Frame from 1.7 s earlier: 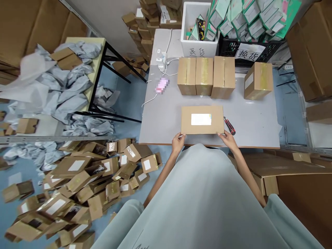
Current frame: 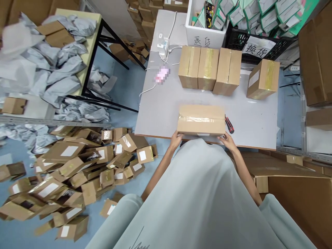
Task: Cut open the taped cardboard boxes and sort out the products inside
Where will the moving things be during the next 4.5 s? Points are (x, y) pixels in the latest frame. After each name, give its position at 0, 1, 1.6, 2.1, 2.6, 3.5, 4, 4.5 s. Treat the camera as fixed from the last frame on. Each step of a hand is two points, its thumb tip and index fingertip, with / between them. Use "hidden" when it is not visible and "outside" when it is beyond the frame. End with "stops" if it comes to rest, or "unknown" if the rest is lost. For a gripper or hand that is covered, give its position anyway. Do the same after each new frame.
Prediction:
long taped cardboard box with white labels: (201, 120) (200, 121) (200, 121) (198, 121) (198, 116) (194, 120) stops
small cardboard box with yellow tape: (189, 66) (189, 66) (189, 66) (189, 66) (189, 66) (189, 66) (190, 65) (211, 68)
small cardboard box with wide yellow tape: (208, 68) (208, 68) (208, 68) (208, 68) (208, 68) (208, 68) (208, 68) (230, 73)
small cardboard box with thin taped seam: (228, 71) (228, 71) (228, 71) (228, 71) (228, 71) (228, 71) (227, 72) (249, 79)
left hand: (183, 134)/(184, 130) (176, 126)/(179, 126) (168, 121)/(176, 120) (174, 119)/(176, 118) (178, 124)/(177, 119) (175, 87)/(168, 84) (184, 74)/(181, 73) (206, 79)/(201, 76)
right hand: (216, 136)/(217, 129) (221, 131)/(219, 128) (223, 128)/(222, 119) (219, 124)/(218, 116) (218, 128)/(218, 119) (219, 88)/(234, 86) (221, 84)/(236, 86) (232, 103)/(242, 104)

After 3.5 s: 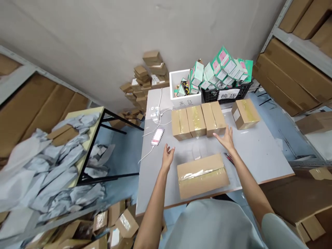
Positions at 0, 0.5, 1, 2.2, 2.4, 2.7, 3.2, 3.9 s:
red and black utility knife: (229, 158) (229, 158) (229, 158) (227, 161) (213, 166) (198, 178) (195, 179) (191, 179)
small cardboard box with yellow tape: (181, 124) (183, 123) (202, 118) (201, 124) stops
small cardboard box with wide yellow tape: (196, 120) (199, 120) (217, 117) stops
small cardboard box with thin taped seam: (214, 118) (215, 118) (235, 115) (233, 112) stops
left hand: (175, 146)/(167, 144) (180, 131)/(176, 130) (200, 128)/(194, 126) (194, 174)/(178, 163) (195, 180)/(180, 165) (194, 186)/(184, 166) (194, 188)/(187, 166) (194, 187)/(187, 167)
right hand: (213, 134)/(226, 126) (214, 128)/(227, 124) (231, 139)/(239, 135) (222, 166)/(226, 164) (210, 170)/(213, 169) (196, 181)/(200, 176) (193, 182)/(199, 176) (191, 182)/(195, 177)

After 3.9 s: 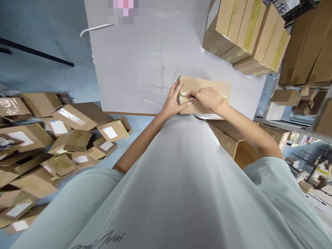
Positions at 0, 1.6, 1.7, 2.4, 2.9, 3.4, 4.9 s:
red and black utility knife: (191, 96) hidden hidden (206, 97) (208, 99) hidden (221, 99)
left hand: (191, 105)/(183, 82) (192, 92)/(181, 82) (193, 92)/(182, 82) (190, 92)/(183, 82) (192, 92)/(185, 81) (193, 92)/(186, 82) (195, 92)/(183, 80)

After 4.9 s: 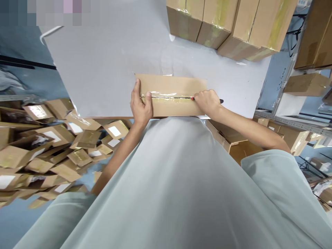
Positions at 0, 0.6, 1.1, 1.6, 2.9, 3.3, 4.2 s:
long taped cardboard box with white labels: (172, 96) (165, 98) (160, 96) (171, 97) (163, 95) stops
red and black utility knife: (195, 98) (226, 99) (200, 98) (198, 97) (142, 112) (140, 114) (203, 107)
left hand: (150, 93)/(139, 78) (141, 94)/(130, 78) (121, 91)/(118, 82) (136, 81)/(144, 76) (138, 81)/(140, 70) (137, 84)/(140, 74) (188, 99)/(191, 91)
right hand: (195, 101)/(196, 102) (222, 101)/(228, 104) (189, 95)/(196, 107) (191, 96)/(199, 91) (135, 122)/(147, 108) (137, 129)/(146, 114) (201, 114)/(206, 100)

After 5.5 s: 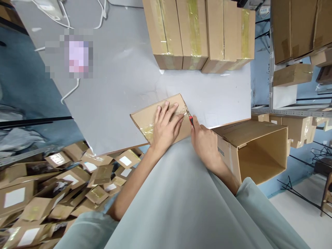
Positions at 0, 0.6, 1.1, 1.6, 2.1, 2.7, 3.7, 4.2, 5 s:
long taped cardboard box with white labels: (161, 120) (162, 120) (161, 119) (161, 119) (163, 119) (157, 125) (165, 116) (159, 118) (160, 118)
red and black utility knife: (191, 119) (194, 120) (193, 120) (192, 119) (194, 120) (207, 113) (199, 109) (152, 125) (145, 124)
left hand: (181, 120)/(184, 116) (181, 120)/(185, 115) (182, 121)/(185, 116) (182, 121)/(185, 115) (182, 120)/(185, 115) (163, 128)/(159, 117) (132, 125)/(139, 116) (143, 130)/(144, 116) (145, 129)/(145, 116)
right hand: (195, 128)/(194, 116) (196, 128)/(196, 116) (194, 128)/(195, 116) (194, 128)/(194, 116) (199, 129)/(196, 120) (202, 116)/(202, 116) (194, 113)/(198, 114) (147, 128)/(156, 126) (144, 126)/(153, 123)

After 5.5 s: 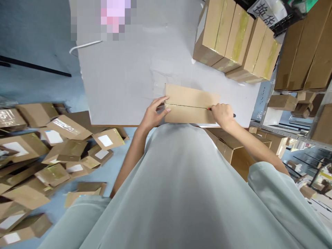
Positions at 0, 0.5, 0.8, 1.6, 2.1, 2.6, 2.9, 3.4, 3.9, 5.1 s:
long taped cardboard box with white labels: (191, 105) (188, 106) (185, 106) (181, 107) (202, 107) (197, 109) stops
red and black utility knife: (212, 109) (218, 111) (221, 111) (211, 115) (230, 112) (219, 117) (187, 122) (183, 119) (179, 118) (176, 130)
left hand: (170, 109)/(168, 98) (175, 97)/(167, 97) (171, 97)/(163, 97) (149, 93)/(143, 92) (175, 99)/(177, 100) (182, 97)/(180, 87) (181, 98)/(179, 88) (183, 97)/(181, 89) (180, 99)/(180, 90) (181, 98)/(174, 88)
right hand: (206, 110)/(209, 113) (215, 113)/(214, 114) (223, 113)/(221, 116) (206, 110)/(208, 116) (223, 113)/(224, 113) (214, 118)/(219, 110) (185, 127)/(186, 115) (181, 125)/(185, 114) (181, 131)/(184, 123) (185, 138)/(177, 126)

